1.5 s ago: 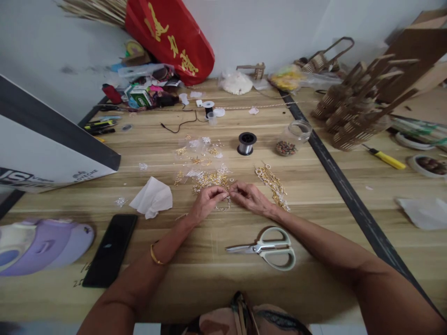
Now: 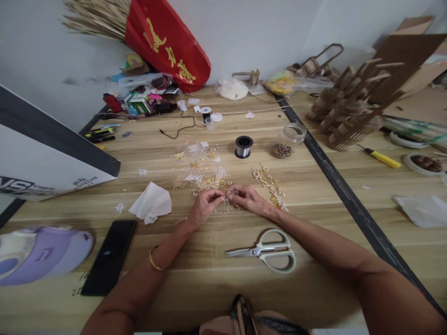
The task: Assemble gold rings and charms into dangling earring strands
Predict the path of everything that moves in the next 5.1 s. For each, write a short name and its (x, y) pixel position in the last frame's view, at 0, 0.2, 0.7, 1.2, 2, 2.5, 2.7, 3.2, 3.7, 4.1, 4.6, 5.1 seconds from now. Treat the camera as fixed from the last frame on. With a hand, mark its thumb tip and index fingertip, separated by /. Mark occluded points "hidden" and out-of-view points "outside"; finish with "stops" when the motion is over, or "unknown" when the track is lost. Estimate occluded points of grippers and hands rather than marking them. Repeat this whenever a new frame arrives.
left hand: (226, 199)/(226, 199) (226, 199)/(226, 200) (226, 199)/(227, 198) (224, 196)/(224, 199) (218, 194)/(218, 197) (217, 191)/(218, 193) (217, 191)/(219, 192) (220, 193)/(219, 195) stops

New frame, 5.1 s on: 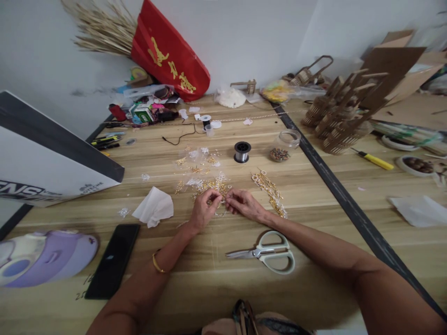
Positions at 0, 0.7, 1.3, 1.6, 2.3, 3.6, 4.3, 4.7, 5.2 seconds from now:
left hand: (221, 197)/(221, 199) (223, 198)/(222, 200) (222, 197)/(221, 201) (223, 200)/(224, 202) (228, 203)/(225, 201) (228, 208)/(228, 207) (226, 208)/(228, 207) (227, 209)/(229, 205) (230, 208)/(228, 210)

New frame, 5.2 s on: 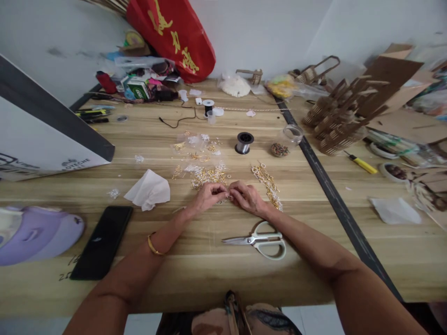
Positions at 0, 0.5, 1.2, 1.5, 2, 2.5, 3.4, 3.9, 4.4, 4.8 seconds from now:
left hand: (231, 196)/(228, 198) (226, 195)/(226, 197) (225, 194)/(225, 196) (226, 196)/(226, 197) (228, 193)/(227, 196) (229, 194)/(229, 195) (226, 187)/(224, 191) (227, 195)/(225, 198) (228, 198)/(227, 201) (229, 194)/(227, 200)
right hand: (232, 192)/(229, 193) (233, 193)/(229, 189) (233, 191)/(233, 196) (232, 189)/(234, 195) (232, 186)/(234, 191) (233, 186)/(235, 191) (233, 187)/(234, 192) (232, 194)/(229, 195) (229, 198)/(227, 198) (237, 190)/(232, 182)

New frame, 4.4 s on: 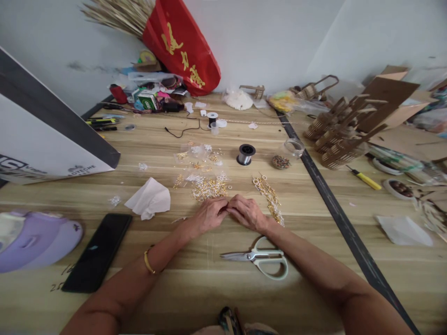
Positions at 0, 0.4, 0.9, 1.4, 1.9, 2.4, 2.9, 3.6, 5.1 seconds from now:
left hand: (228, 210)/(227, 213) (229, 206)/(228, 212) (229, 205)/(226, 211) (228, 202)/(227, 208) (228, 203)/(227, 207) (227, 204)/(228, 205) (227, 204)/(228, 205) (226, 202)/(229, 204) (223, 195)/(223, 197)
right hand: (229, 211)/(228, 210) (237, 203)/(233, 194) (233, 207)/(225, 203) (232, 206)/(228, 204) (231, 208)/(228, 206) (230, 210)/(226, 208) (231, 203)/(229, 203) (230, 203)/(228, 205) (231, 208)/(232, 208)

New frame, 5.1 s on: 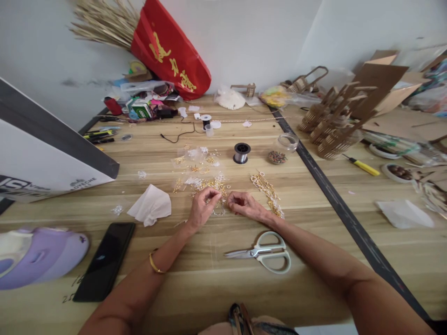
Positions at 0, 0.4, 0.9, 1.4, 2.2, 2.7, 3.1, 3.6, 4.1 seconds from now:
right hand: (229, 207)/(231, 207) (229, 205)/(229, 205) (227, 204)/(228, 204) (228, 200)/(230, 203) (229, 200)/(230, 203) (227, 201)/(228, 205) (227, 202)/(229, 206) (226, 207)/(225, 200) (227, 205)/(226, 205)

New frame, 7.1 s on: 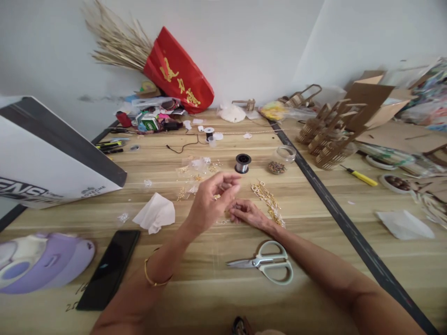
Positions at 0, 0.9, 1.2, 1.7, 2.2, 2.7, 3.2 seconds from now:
left hand: (239, 191)/(241, 179) (231, 214)/(229, 216) (231, 212)/(230, 214) (231, 212)/(230, 216) (230, 213)/(230, 215) (230, 213)/(229, 213) (229, 211)/(227, 212)
right hand: (230, 210)/(229, 215) (230, 210)/(228, 212) (230, 207)/(229, 210) (230, 209)/(228, 211) (230, 207)/(229, 210) (240, 212)/(239, 212) (277, 270)/(252, 261)

